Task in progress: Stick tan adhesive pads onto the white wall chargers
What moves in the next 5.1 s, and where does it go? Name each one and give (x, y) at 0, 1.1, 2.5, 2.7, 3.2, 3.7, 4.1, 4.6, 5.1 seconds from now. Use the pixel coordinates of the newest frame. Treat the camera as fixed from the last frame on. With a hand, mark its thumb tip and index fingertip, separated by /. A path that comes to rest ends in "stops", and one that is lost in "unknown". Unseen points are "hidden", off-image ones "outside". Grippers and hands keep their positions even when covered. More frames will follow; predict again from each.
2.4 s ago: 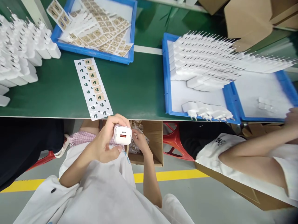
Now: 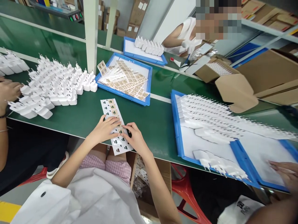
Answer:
white wall charger: hidden hidden (120, 156) (113, 152) (121, 161) (118, 159) (113, 159) (111, 151) (131, 155)
tan adhesive pad: hidden (125, 137) (133, 150) (130, 153) (133, 147) (131, 147) (128, 148) (131, 150) (141, 154)
left hand: (119, 132)/(121, 123) (99, 124)/(105, 115) (139, 159)/(126, 144) (127, 148)/(119, 143) (128, 150)/(127, 146) (129, 150)/(125, 146) (129, 154)/(123, 148) (127, 162)/(119, 139) (141, 170)/(135, 149)
right hand: (122, 132)/(120, 127) (130, 138)/(130, 142) (140, 141)/(136, 153) (135, 144)/(132, 153) (142, 136)/(134, 144) (138, 137)/(131, 145) (134, 141)/(131, 149) (134, 151)/(136, 157) (145, 158)/(142, 168)

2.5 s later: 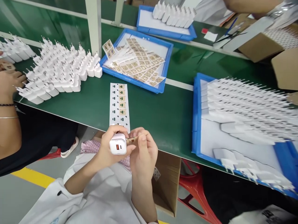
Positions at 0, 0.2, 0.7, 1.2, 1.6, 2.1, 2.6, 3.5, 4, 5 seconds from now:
white wall charger: (118, 144) (111, 140) (119, 150) (116, 148) (110, 147) (108, 138) (129, 144) (130, 148) (131, 148) (133, 146)
tan adhesive pad: (132, 139) (128, 143) (133, 136) (129, 136) (127, 137) (130, 140) (140, 145) (133, 151) (133, 151) (133, 147)
left hand: (138, 149)/(126, 133) (126, 137)/(118, 131) (128, 139)/(126, 135) (129, 140)/(124, 135) (128, 144)/(121, 137) (124, 151)/(118, 127) (138, 161)/(136, 138) (135, 162)/(142, 143) (136, 162)/(141, 144) (130, 150)/(139, 144)
right hand: (141, 131)/(136, 143) (136, 133)/(132, 143) (144, 125)/(136, 133) (140, 126)/(132, 135) (134, 130)/(132, 138) (134, 140)/(137, 148) (145, 149)/(141, 159) (138, 158)/(136, 165) (138, 157)/(137, 166) (129, 146)/(138, 157)

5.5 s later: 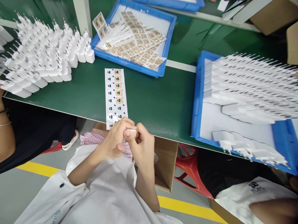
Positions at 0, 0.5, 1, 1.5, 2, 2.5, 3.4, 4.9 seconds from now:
white wall charger: (131, 133) (127, 131) (122, 133) (124, 135) (123, 135) (123, 137) (138, 138) hidden
tan adhesive pad: (131, 134) (127, 132) (123, 133) (125, 135) (124, 135) (125, 137) hidden hidden
left hand: (120, 148)/(136, 130) (126, 131)/(132, 130) (111, 119)/(129, 134) (113, 121)/(129, 137) (115, 119)/(129, 138) (117, 130)/(127, 139) (124, 132)/(144, 131) (116, 101)/(117, 91)
right hand: (124, 127)/(138, 140) (129, 130)/(136, 141) (125, 144)/(131, 139) (124, 142)/(121, 147) (123, 142)/(120, 145) (128, 141)/(127, 148) (147, 150)/(148, 147) outside/(274, 122)

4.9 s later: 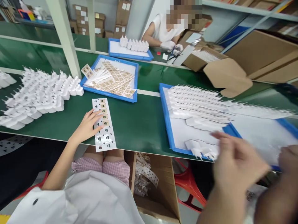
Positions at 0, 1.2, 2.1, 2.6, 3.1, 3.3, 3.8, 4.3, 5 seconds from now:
white wall charger: hidden hidden (94, 146) (110, 155) (109, 158) (110, 158) (111, 158) (110, 158) (109, 156)
tan adhesive pad: hidden (109, 127) (112, 140) (118, 156) (113, 159) (112, 159) (113, 159) (112, 160) (111, 157)
left hand: (103, 125)/(104, 117) (88, 120)/(95, 112) (97, 156)/(94, 136) (114, 181)/(111, 148) (116, 173)/(117, 150) (115, 171)/(118, 150) (117, 172)/(119, 151) (117, 174)/(119, 152) (109, 164)/(118, 150)
right hand: (226, 139)/(209, 132) (111, 128)/(114, 132) (114, 142)/(117, 151) (122, 158)/(122, 168) (118, 160)/(120, 171) (117, 162)/(118, 172) (118, 162)/(120, 172) (118, 161)/(120, 172) (117, 160)/(119, 169)

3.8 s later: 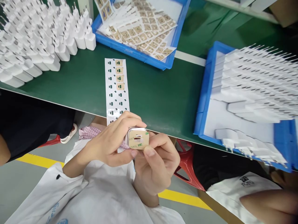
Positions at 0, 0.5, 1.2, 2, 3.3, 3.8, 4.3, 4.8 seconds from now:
tan adhesive pad: (139, 139) (138, 140) (136, 136) (134, 138) (131, 134) (134, 140) stops
left hand: (143, 156)/(150, 130) (144, 158)/(150, 132) (135, 146)/(146, 128) (110, 140)/(141, 133) (120, 116)/(136, 134) (130, 122)/(136, 140) (131, 122)/(136, 141) (124, 122)/(133, 138)
right hand: (147, 144)/(146, 155) (146, 143)/(146, 156) (142, 140)/(142, 150) (137, 133)/(141, 150) (138, 143)/(137, 144) (133, 146)/(127, 155) (134, 148)/(128, 155) (135, 144)/(133, 150)

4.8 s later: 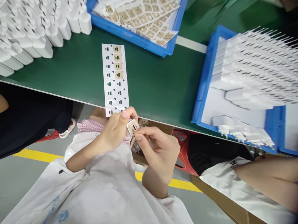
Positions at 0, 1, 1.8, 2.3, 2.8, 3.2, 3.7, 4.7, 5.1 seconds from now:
white wall charger: (133, 128) (148, 133) (268, 159) (277, 137) hidden hidden hidden hidden hidden
white wall charger: (85, 22) (85, 22) (85, 22) (85, 22) (85, 22) (85, 22) (85, 22) (88, 30) (90, 33)
tan adhesive pad: (119, 75) (119, 75) (119, 75) (119, 75) (119, 75) (119, 75) (118, 75) (116, 94) (121, 92)
white backing sheet of pads: (115, 80) (115, 80) (115, 80) (115, 80) (115, 80) (115, 83) (117, 86) (114, 81) (114, 81)
left hand: (125, 107)/(133, 126) (131, 122)/(152, 122) (146, 114)/(154, 110) (130, 104)/(140, 109) (107, 86)/(109, 87) (115, 77)/(120, 63) (114, 78)/(120, 70) (92, 35)/(100, 37) (91, 35)/(94, 34)
right hand: (135, 130)/(133, 137) (142, 132)/(143, 130) (262, 161)/(286, 162) (283, 128)/(278, 133) outside (135, 79)/(128, 72) (122, 71)/(119, 73) (119, 95)/(122, 105) (126, 92)/(125, 102)

